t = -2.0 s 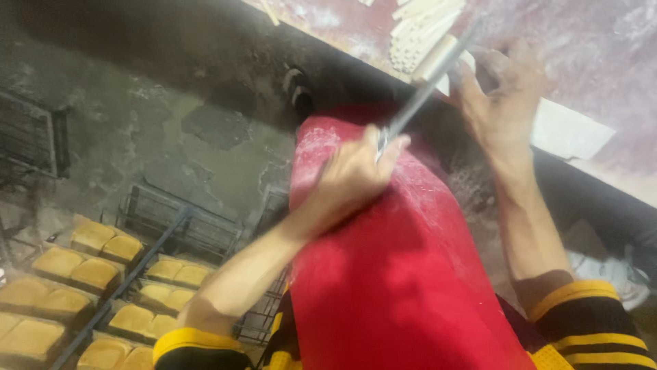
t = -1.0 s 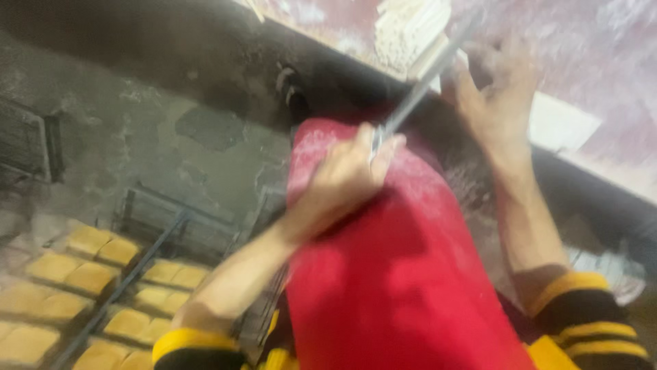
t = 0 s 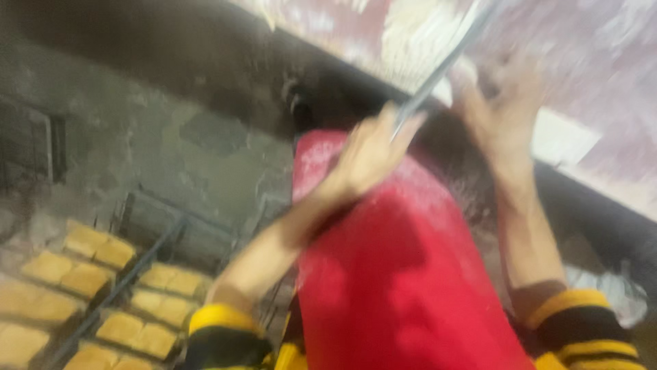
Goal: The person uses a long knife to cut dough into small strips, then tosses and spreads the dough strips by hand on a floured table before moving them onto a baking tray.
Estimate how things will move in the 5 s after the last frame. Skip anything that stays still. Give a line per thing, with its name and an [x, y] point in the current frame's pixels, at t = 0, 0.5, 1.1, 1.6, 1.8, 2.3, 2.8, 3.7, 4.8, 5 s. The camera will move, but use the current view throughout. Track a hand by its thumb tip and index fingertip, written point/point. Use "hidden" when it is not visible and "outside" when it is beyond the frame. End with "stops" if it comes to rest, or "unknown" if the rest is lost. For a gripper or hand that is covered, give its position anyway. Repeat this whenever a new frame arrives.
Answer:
long steel knife: [441, 69] [433, 99] [443, 60] [449, 65] [446, 80] [460, 59] [402, 71] [444, 113] [451, 93] [450, 84]
long layered dough slab: [540, 128] [542, 128] [549, 121] [548, 125] [556, 125] [555, 125] [515, 116] [518, 126] [520, 121] [523, 119]
bunch of cut dough strips: [419, 39] [419, 39] [419, 39] [419, 39] [419, 39] [419, 39] [382, 13] [449, 70] stops
left hand: [420, 119]/[398, 124] [406, 154]/[384, 157] [417, 101]/[396, 102] [432, 104]/[407, 111] [415, 136]/[398, 127] [433, 120]/[409, 120] [389, 141]/[375, 122] [417, 167]/[395, 160] [427, 147]/[406, 149] [437, 126]/[416, 126]
right hand: [460, 79]/[463, 59] [464, 83]/[468, 73] [465, 75]/[472, 60] [455, 76]/[470, 68] [473, 81]/[482, 59] [470, 83]/[478, 69] [465, 92]/[476, 74] [471, 96]/[478, 80] [468, 93]/[479, 79] [475, 96]/[482, 84]

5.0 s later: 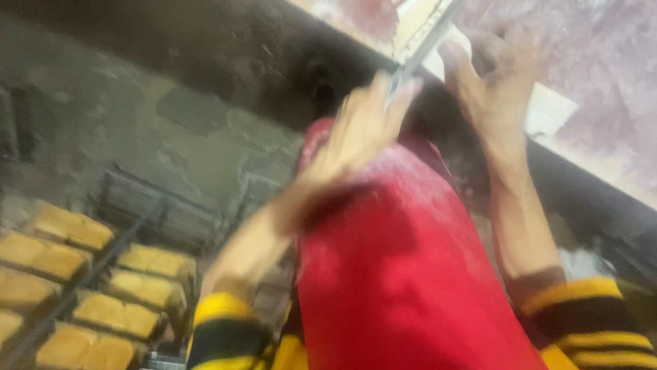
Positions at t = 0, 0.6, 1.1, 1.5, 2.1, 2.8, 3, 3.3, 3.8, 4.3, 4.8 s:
long steel knife: [426, 45] [434, 48] [434, 50] [435, 76] [439, 77] [456, 54] [450, 66] [446, 89] [431, 81] [449, 96] [456, 64]
long layered dough slab: [499, 84] [504, 85] [500, 87] [507, 88] [509, 88] [513, 92] stops
bunch of cut dough strips: [417, 25] [417, 25] [417, 25] [417, 25] [417, 25] [417, 25] [417, 25] [417, 25] [432, 33] [437, 38] [441, 41]
left hand: [411, 92]/[391, 94] [418, 88]/[397, 91] [419, 92]/[399, 102] [410, 129]/[391, 133] [413, 133]/[393, 135] [434, 93]/[410, 97] [418, 124]/[400, 116] [418, 146]/[395, 147] [398, 136]/[376, 132] [422, 151]/[398, 154] [442, 103]/[418, 109]
right hand: [451, 58]/[459, 46] [456, 57]/[468, 44] [451, 62]/[461, 53] [469, 64]/[472, 49] [472, 67]/[475, 50] [463, 65]/[474, 55] [471, 68]/[483, 46] [480, 74]/[489, 57] [469, 71]/[481, 62] [484, 80]/[487, 66] [478, 77]/[487, 70]

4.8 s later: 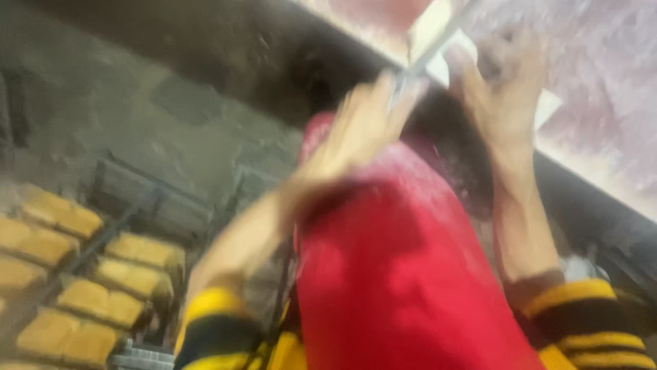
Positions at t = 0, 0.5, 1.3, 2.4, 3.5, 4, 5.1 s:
long steel knife: [433, 49] [441, 49] [437, 65] [442, 83] [451, 79] [453, 88] [466, 81]
long layered dough slab: [491, 82] [494, 87] [503, 87] [519, 92] [524, 96] [528, 95] [520, 105]
left hand: [418, 90]/[396, 97] [427, 87]/[402, 92] [398, 129]/[380, 128] [404, 146]/[392, 138] [419, 134]/[404, 130] [413, 150]/[403, 144] [439, 126]/[423, 120]
right hand: [456, 64]/[466, 57] [451, 61]/[462, 47] [469, 66]/[481, 44] [476, 69]/[489, 55] [481, 73]/[493, 57] [485, 77]/[508, 62] [482, 85]/[500, 82]

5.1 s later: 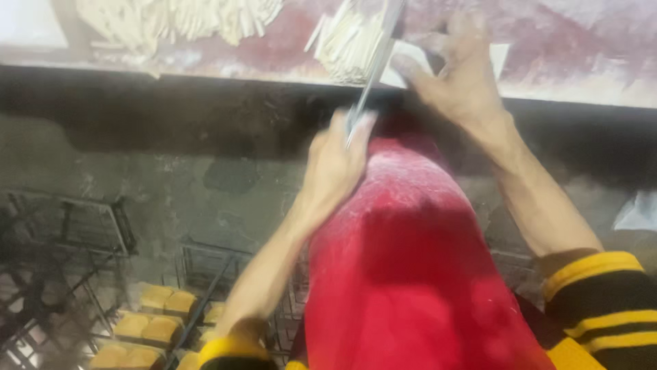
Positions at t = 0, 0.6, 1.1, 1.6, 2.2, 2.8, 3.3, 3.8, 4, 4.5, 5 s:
long steel knife: [376, 68] [381, 64] [396, 48] [316, 45] [388, 87] [362, 86] [398, 68] [380, 85] [398, 81] [403, 57] [415, 36]
long layered dough slab: [446, 64] [449, 60] [453, 56] [445, 59] [440, 58] [440, 62] [441, 56] [435, 58] [433, 56] [442, 50] [439, 52]
bunch of cut dough strips: [347, 43] [347, 43] [347, 43] [263, 8] [251, 12] [349, 26] [338, 19] stops
left hand: [367, 116]/[359, 115] [372, 110]/[366, 111] [390, 95]/[373, 101] [303, 78]/[296, 81] [374, 147]/[361, 147] [356, 147]/[352, 147] [387, 130]/[374, 134] [369, 137]/[360, 142] [383, 146]/[374, 141] [389, 126]/[378, 130] [401, 96]/[384, 104]
right hand: [400, 62]/[417, 52] [410, 62]/[416, 44] [410, 55]/[412, 37] [413, 61]/[421, 43] [415, 54]/[418, 41] [417, 61]/[422, 39] [418, 52]/[421, 39] [422, 60]/[430, 38] [423, 54]/[429, 35] [427, 51]/[433, 27] [423, 52]/[428, 35]

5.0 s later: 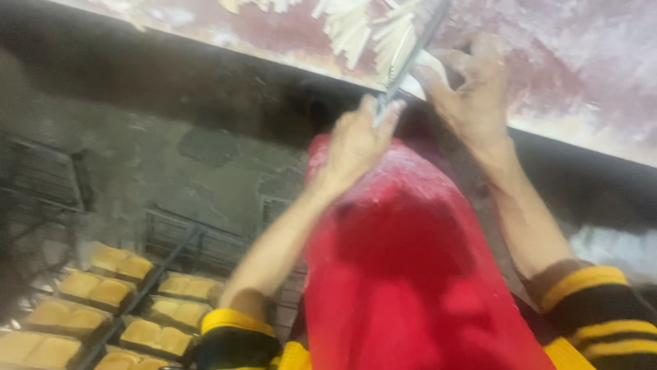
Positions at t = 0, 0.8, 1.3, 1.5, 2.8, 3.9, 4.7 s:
long steel knife: [414, 56] [402, 96] [404, 101] [412, 74] [347, 46] [402, 102] [412, 116]
long layered dough slab: [433, 75] [435, 76] [437, 79] [437, 79] [440, 86] [441, 89] [446, 82]
bunch of cut dough strips: [372, 35] [372, 35] [372, 35] [372, 35] [330, 20] [407, 69] [407, 69]
left hand: [393, 110]/[375, 115] [379, 154]/[368, 155] [382, 160]/[370, 158] [398, 131]/[381, 135] [337, 77]/[331, 71] [390, 161]/[377, 158] [388, 173]/[372, 181]
right hand: [419, 72]/[426, 57] [429, 74]/[431, 59] [431, 80]/[436, 61] [429, 79]/[434, 62] [426, 101]/[449, 60] [439, 84]/[446, 62] [447, 82]/[452, 64]

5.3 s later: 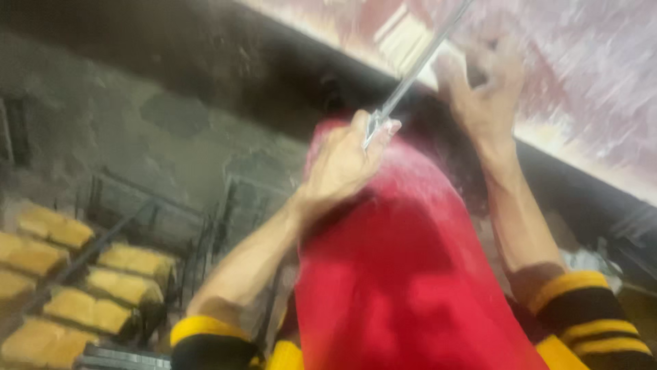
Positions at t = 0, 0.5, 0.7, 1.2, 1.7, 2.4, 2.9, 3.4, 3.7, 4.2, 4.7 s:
long steel knife: [419, 67] [429, 58] [423, 67] [436, 53] [433, 74] [439, 72] [370, 46] [438, 89] [443, 70] [443, 92] [456, 47]
long layered dough slab: [447, 67] [450, 68] [451, 70] [455, 64] [463, 63] [465, 65] [453, 66] [461, 69] [464, 68] [471, 70] [467, 63]
bunch of cut dough strips: [404, 43] [404, 43] [404, 43] [404, 43] [404, 43] [404, 43] [370, 10] [392, 21] [406, 29] [430, 42] [430, 42]
left hand: [394, 126]/[377, 129] [409, 94]/[386, 90] [397, 122]/[383, 123] [420, 87]/[400, 91] [403, 136]/[385, 138] [408, 124]/[390, 128] [369, 95]/[351, 99] [410, 147]/[390, 146] [416, 122]/[396, 123] [408, 149]/[399, 142] [441, 96]/[417, 106]
right hand: [444, 65]/[453, 47] [442, 65]/[450, 52] [448, 67]/[458, 51] [448, 63]/[457, 46] [461, 62]/[468, 47] [462, 65]/[473, 51] [455, 68]/[468, 51] [466, 67]/[474, 54] [461, 64]/[471, 50] [469, 69]/[481, 52] [465, 64]/[475, 48]

